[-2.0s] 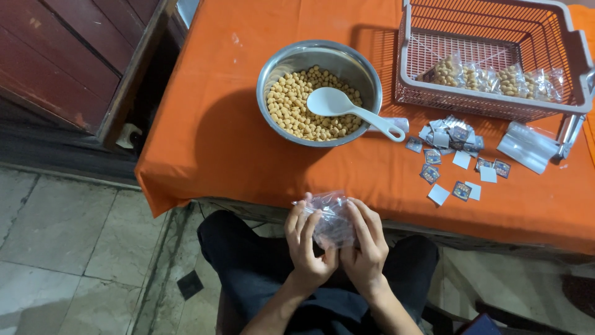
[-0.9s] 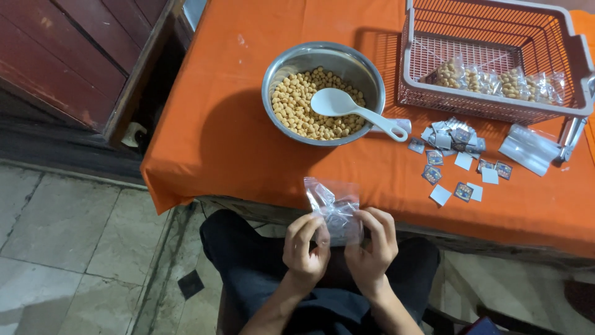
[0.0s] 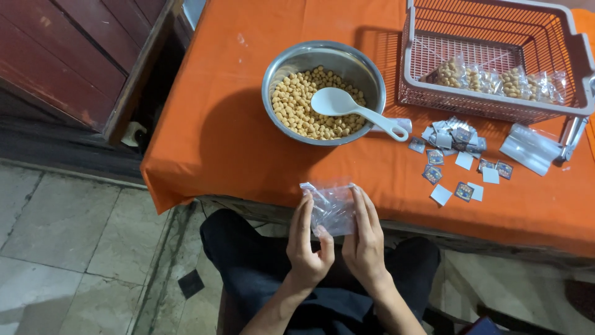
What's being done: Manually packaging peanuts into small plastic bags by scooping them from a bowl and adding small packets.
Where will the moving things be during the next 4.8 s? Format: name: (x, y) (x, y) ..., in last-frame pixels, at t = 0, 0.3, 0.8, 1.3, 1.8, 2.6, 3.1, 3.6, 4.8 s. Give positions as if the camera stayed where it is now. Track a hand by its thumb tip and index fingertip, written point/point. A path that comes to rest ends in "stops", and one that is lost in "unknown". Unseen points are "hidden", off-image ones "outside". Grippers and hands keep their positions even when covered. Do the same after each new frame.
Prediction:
small clear plastic bag: (331, 209) (330, 206) (321, 208) (327, 208) (323, 208) (344, 217) (337, 208) (332, 214) (309, 182)
white plastic spoon: (355, 109) (355, 109) (355, 109) (355, 109) (355, 109) (355, 109) (355, 109) (355, 109) (334, 89)
left hand: (315, 226)/(309, 202) (324, 222)/(315, 200) (308, 223)/(315, 219) (319, 223)/(316, 214) (313, 221)/(317, 215) (338, 209)/(346, 197) (337, 204)/(331, 186) (340, 211)/(342, 185) (327, 184)/(303, 155)
right hand: (354, 220)/(355, 190) (355, 217)/(353, 188) (345, 213)/(347, 207) (351, 214)/(353, 211) (347, 211)/(349, 206) (348, 215)/(349, 201) (366, 207)/(363, 199) (336, 218)/(340, 213) (340, 93)/(331, 82)

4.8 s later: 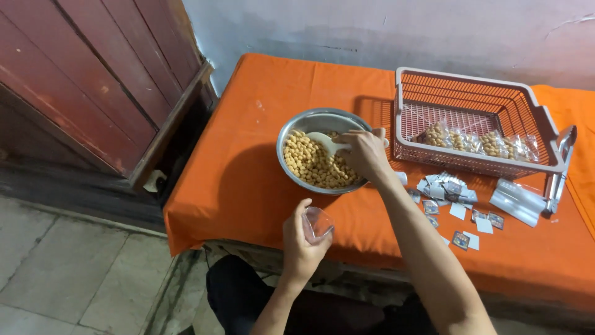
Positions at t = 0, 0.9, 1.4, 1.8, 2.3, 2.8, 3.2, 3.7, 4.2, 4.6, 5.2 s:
small clear plastic bag: (316, 226) (301, 205) (323, 150) stops
white plastic spoon: (337, 147) (362, 154) (365, 135) (367, 131) (365, 153) (375, 130) (365, 137) (359, 138) (360, 159) (377, 142) (373, 133)
left hand: (332, 228)/(311, 202) (318, 205)/(291, 176) (336, 159)/(313, 129) (333, 148)/(311, 126) (334, 150)/(313, 126) (334, 156)/(316, 131) stops
right hand: (342, 150)/(334, 141) (368, 163)/(366, 150) (367, 145)/(369, 133) (368, 142)/(372, 131) (367, 160)/(371, 148) (373, 139)/(380, 126) (364, 148)/(369, 135) (359, 147)/(365, 137) (363, 166)/(366, 157) (375, 153)/(381, 144) (368, 144)/(379, 131)

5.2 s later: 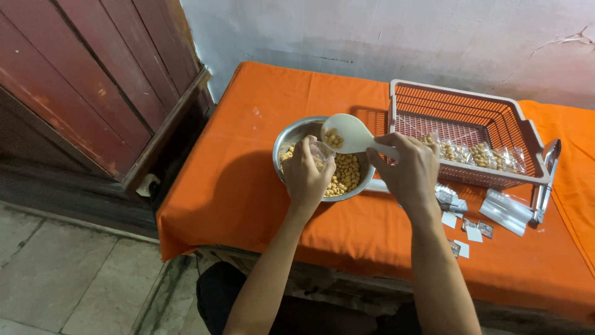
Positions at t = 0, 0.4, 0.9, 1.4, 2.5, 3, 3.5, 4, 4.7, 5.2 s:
white plastic spoon: (369, 141) (360, 146) (365, 147) (367, 156) (357, 149) (357, 164) (367, 144) (353, 150) (363, 159) (359, 149)
right hand: (364, 153)/(375, 140) (359, 155)/(365, 144) (365, 152)/(369, 146) (367, 163)/(372, 154) (354, 158)/(362, 147) (358, 171)/(363, 160) (361, 152)/(372, 139) (351, 159)/(359, 150) (362, 165)/(369, 157) (358, 159)/(366, 149)

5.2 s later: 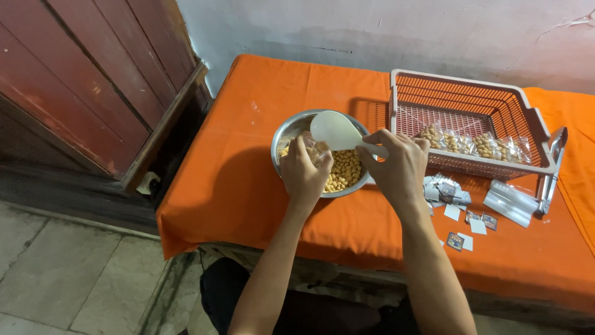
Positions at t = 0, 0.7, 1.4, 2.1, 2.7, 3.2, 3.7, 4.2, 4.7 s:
white plastic spoon: (359, 142) (356, 161) (357, 140) (350, 163) (370, 146) (376, 146) (357, 145) (363, 148) (370, 148)
right hand: (358, 153)/(365, 143) (355, 169)/(361, 159) (358, 150)/(366, 141) (350, 172)/(358, 163) (368, 152)/(377, 143) (371, 154)/(381, 147) (355, 152)/(366, 145) (363, 152)/(367, 145) (364, 153)/(375, 143)

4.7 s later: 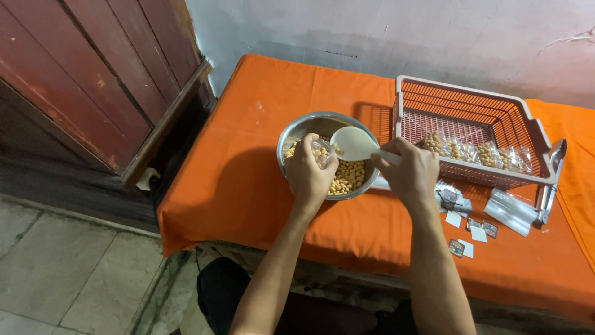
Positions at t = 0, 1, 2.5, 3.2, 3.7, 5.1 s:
white plastic spoon: (376, 152) (364, 162) (359, 163) (365, 147) stops
right hand: (370, 156)/(381, 147) (363, 170)/(369, 161) (362, 170)/(368, 164) (361, 154)/(370, 144) (359, 152)/(367, 142) (361, 152)/(371, 142)

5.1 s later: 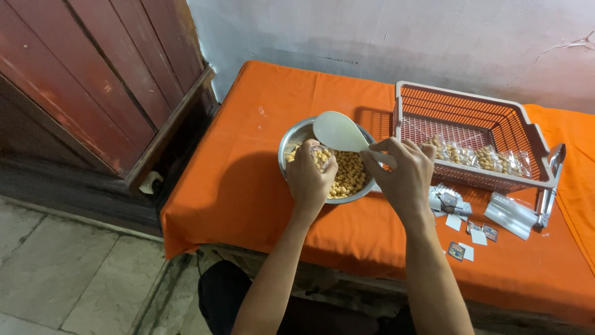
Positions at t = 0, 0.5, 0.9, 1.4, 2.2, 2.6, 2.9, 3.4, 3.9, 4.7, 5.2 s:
white plastic spoon: (363, 146) (365, 166) (366, 148) (358, 152) (365, 164) (360, 153) (357, 154) (364, 168) (375, 149) (359, 169) (366, 175)
right hand: (361, 156)/(371, 146) (363, 175)/(369, 164) (363, 157)/(372, 147) (358, 160)/(367, 154) (364, 172)/(372, 165) (359, 162)/(368, 153) (358, 162)/(362, 161) (363, 174)/(366, 166) (372, 158)/(383, 151) (360, 177)/(364, 169) (327, 189)/(334, 154)

